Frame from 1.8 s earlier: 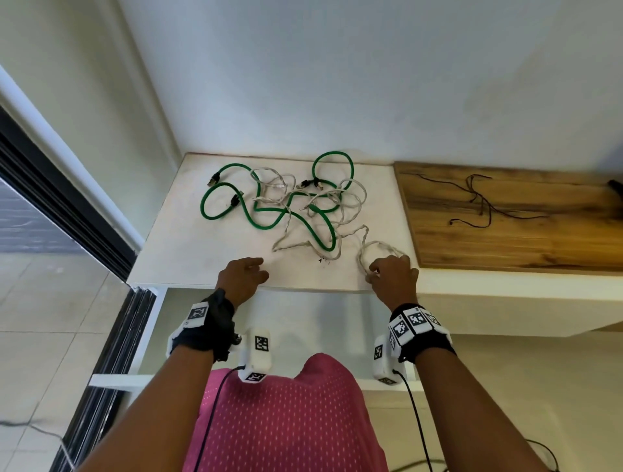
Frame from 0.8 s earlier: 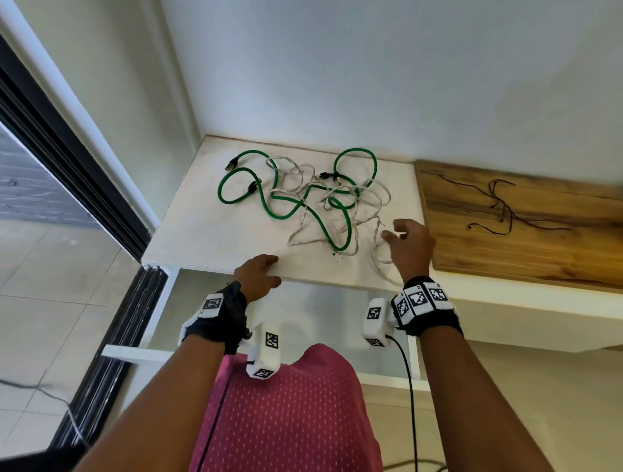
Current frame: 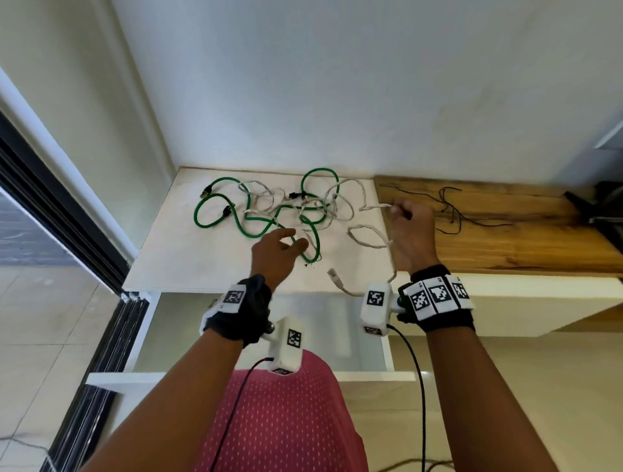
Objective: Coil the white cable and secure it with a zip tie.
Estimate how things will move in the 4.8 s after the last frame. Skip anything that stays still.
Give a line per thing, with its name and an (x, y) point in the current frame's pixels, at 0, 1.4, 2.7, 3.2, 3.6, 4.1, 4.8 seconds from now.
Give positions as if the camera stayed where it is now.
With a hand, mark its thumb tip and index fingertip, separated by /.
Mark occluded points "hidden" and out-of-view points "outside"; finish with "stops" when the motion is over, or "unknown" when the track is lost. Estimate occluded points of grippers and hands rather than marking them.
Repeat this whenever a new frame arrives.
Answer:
thick off-white cable: (364, 214) (321, 223) (368, 196) (374, 195) (383, 224) (359, 216) (307, 230)
green cable: (273, 211) (251, 202) (253, 213) stops
thin white cable: (269, 202) (267, 195) (265, 218) stops
left hand: (301, 239)/(291, 233) (290, 220)/(276, 208) (327, 247)/(332, 241) (281, 259)/(268, 236) (339, 271)/(351, 273) (241, 236)/(259, 231) (272, 272)/(274, 288)
right hand: (395, 211)/(381, 204) (323, 231)/(330, 220) (410, 176)/(403, 177) (461, 167)/(467, 166) (417, 170)/(416, 169) (437, 195)/(442, 194) (343, 237)/(337, 238)

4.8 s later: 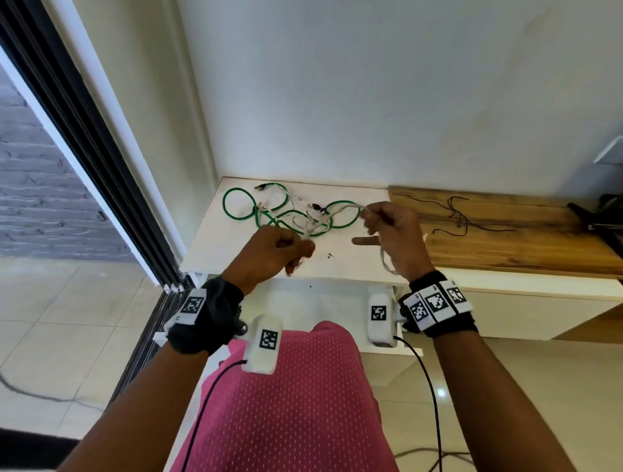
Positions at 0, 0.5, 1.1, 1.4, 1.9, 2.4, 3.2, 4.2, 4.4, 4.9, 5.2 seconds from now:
thick off-white cable: (336, 210) (303, 269) (281, 289) (283, 313) (299, 311) (310, 284) (312, 196) (269, 287) (288, 284) (279, 262) (272, 287)
left hand: (311, 238)/(312, 250) (280, 254)/(292, 271) (238, 239)/(273, 235) (265, 240)/(283, 243) (251, 238)/(271, 240) (308, 265)/(337, 271) (243, 214)/(291, 214) (261, 236)/(284, 259) (284, 252)/(303, 275) (242, 230)/(287, 229) (244, 233)/(271, 231)
right hand: (362, 218)/(358, 218) (307, 276)/(312, 229) (290, 316)/(295, 307) (287, 327)/(289, 315) (310, 320)/(308, 309) (318, 265)/(320, 256) (353, 256)/(359, 265) (286, 293)/(295, 302) (292, 266)/(298, 265) (295, 313)/(299, 307) (299, 321)/(291, 308)

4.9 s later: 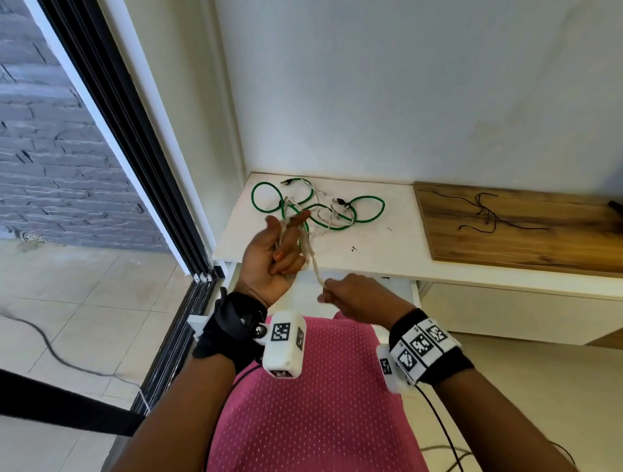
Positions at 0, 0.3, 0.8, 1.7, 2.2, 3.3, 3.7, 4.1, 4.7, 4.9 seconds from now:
thick off-white cable: (309, 248) (302, 271) (323, 273) (326, 276) (326, 278) (327, 276) (333, 280) (306, 236) (317, 265) (329, 274)
left hand: (277, 216)/(318, 216) (278, 219)/(302, 219) (325, 247)/(336, 260) (310, 243)/(315, 266) (308, 243)/(315, 264) (330, 243)/(335, 276) (332, 258)/(340, 275) (274, 209)/(290, 226) (324, 236)/(326, 257) (321, 241)/(334, 271)
right hand: (322, 297)/(325, 293) (326, 304)/(319, 293) (332, 266)/(326, 258) (332, 249)/(329, 264) (326, 253)/(327, 265) (335, 277)/(337, 251) (354, 235)/(357, 236) (351, 261)/(353, 265) (325, 273)/(319, 262) (342, 252)/(342, 245)

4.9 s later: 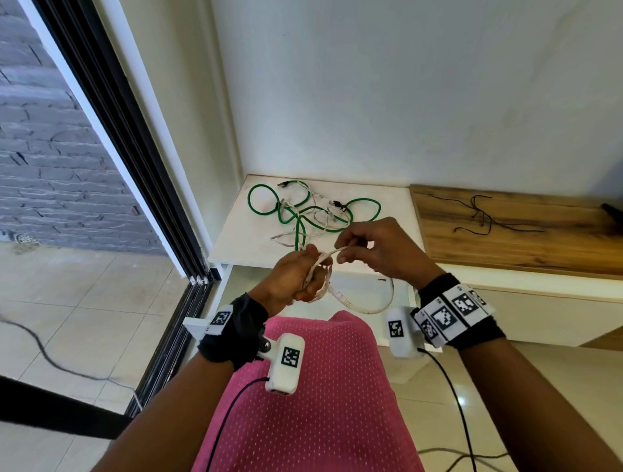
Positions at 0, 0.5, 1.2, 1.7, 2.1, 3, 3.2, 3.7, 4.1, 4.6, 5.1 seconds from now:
thick off-white cable: (324, 275) (308, 262) (307, 267) (328, 302) (328, 291) (339, 286) (348, 283) (379, 268) (377, 246) (378, 245) (371, 249)
black zip tie: (477, 233) (477, 233) (477, 233) (477, 233) (477, 233) (477, 233) (477, 233) (477, 233) (464, 225) (445, 221) (411, 223)
left hand: (316, 242)/(330, 272) (283, 236)/(293, 253) (292, 233)/(322, 251) (316, 245)/(320, 291) (312, 236)/(325, 270) (327, 240)/(330, 261) (338, 240)/(343, 256) (376, 244)/(375, 241) (369, 230)/(370, 227) (369, 231)/(370, 229) (362, 234)/(363, 231)
right hand: (338, 254)/(337, 247) (358, 269)/(346, 268) (311, 289)/(313, 280) (316, 281)/(315, 257) (327, 266)/(322, 252) (346, 256)/(337, 248) (355, 253)/(347, 247) (387, 243)/(384, 239) (466, 236)/(469, 230) (448, 242)/(444, 244) (418, 232)/(416, 233)

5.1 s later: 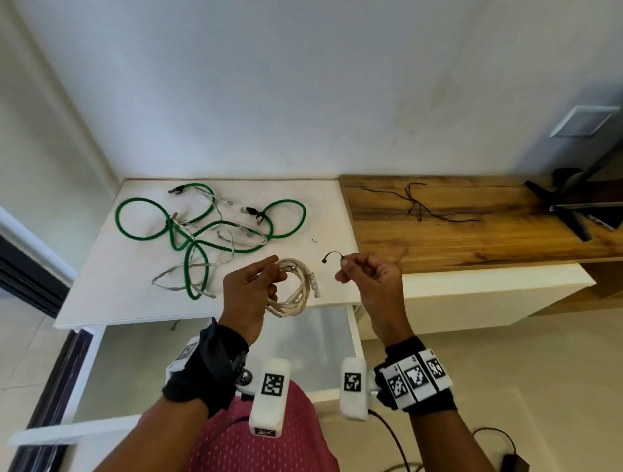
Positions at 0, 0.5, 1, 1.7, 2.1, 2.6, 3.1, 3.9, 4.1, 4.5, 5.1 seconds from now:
thick off-white cable: (290, 287) (255, 341) (225, 375) (222, 374) (233, 368) (242, 380) (237, 377) (219, 400) (220, 396) (239, 397) (234, 429)
black zip tie: (336, 253) (342, 339) (200, 438) (213, 385) (220, 391) (224, 411) (222, 410) outside outside outside (187, 425)
left hand: (274, 268)/(276, 261) (232, 309)/(238, 289) (204, 324)/(207, 305) (201, 325)/(218, 318) (207, 327)/(223, 307) (220, 336)/(239, 318) (212, 331)/(203, 313) (194, 339)/(220, 361) (200, 336)/(217, 360) (201, 337)/(225, 364) (206, 341)/(232, 358)
right hand: (347, 261)/(345, 261) (300, 335)/(298, 327) (245, 379)/(245, 357) (264, 365)/(246, 357) (247, 350)/(246, 324) (255, 354)/(263, 343) (252, 361)/(257, 355) (221, 394)/(225, 386) (222, 433)/(190, 426) (234, 406)/(225, 385) (232, 369)/(227, 387)

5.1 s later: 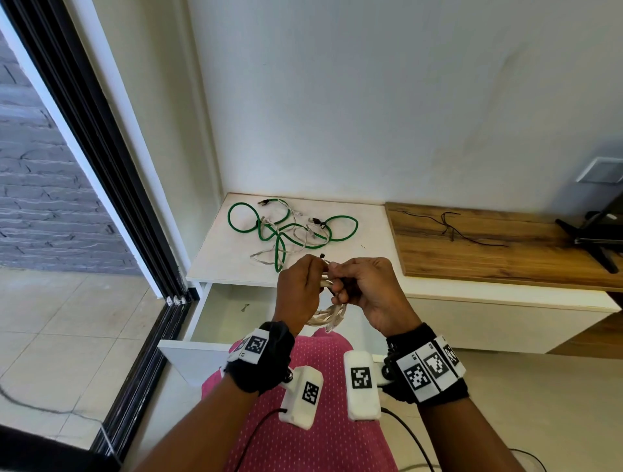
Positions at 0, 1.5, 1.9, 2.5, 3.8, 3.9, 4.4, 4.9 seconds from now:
thick off-white cable: (327, 304) (326, 305) (330, 309) (332, 311) (325, 315) (326, 316) (315, 308) (312, 294)
black zip tie: (325, 263) (325, 260) (330, 257) (343, 279) (346, 259) (346, 258) (334, 257) (323, 262)
left hand: (314, 260)/(326, 272) (312, 261)/(325, 272) (328, 264)/(331, 274) (338, 266)/(341, 274) (335, 276)/(344, 286) (331, 279)/(342, 288) (316, 274)/(325, 275) (303, 271)/(316, 264)
right hand: (332, 266)/(329, 274) (332, 270)/(328, 278) (333, 259)/(333, 271) (344, 248)/(342, 254) (357, 218)/(356, 221) (361, 211)/(361, 213) (344, 219)/(346, 214) (329, 234)/(329, 231)

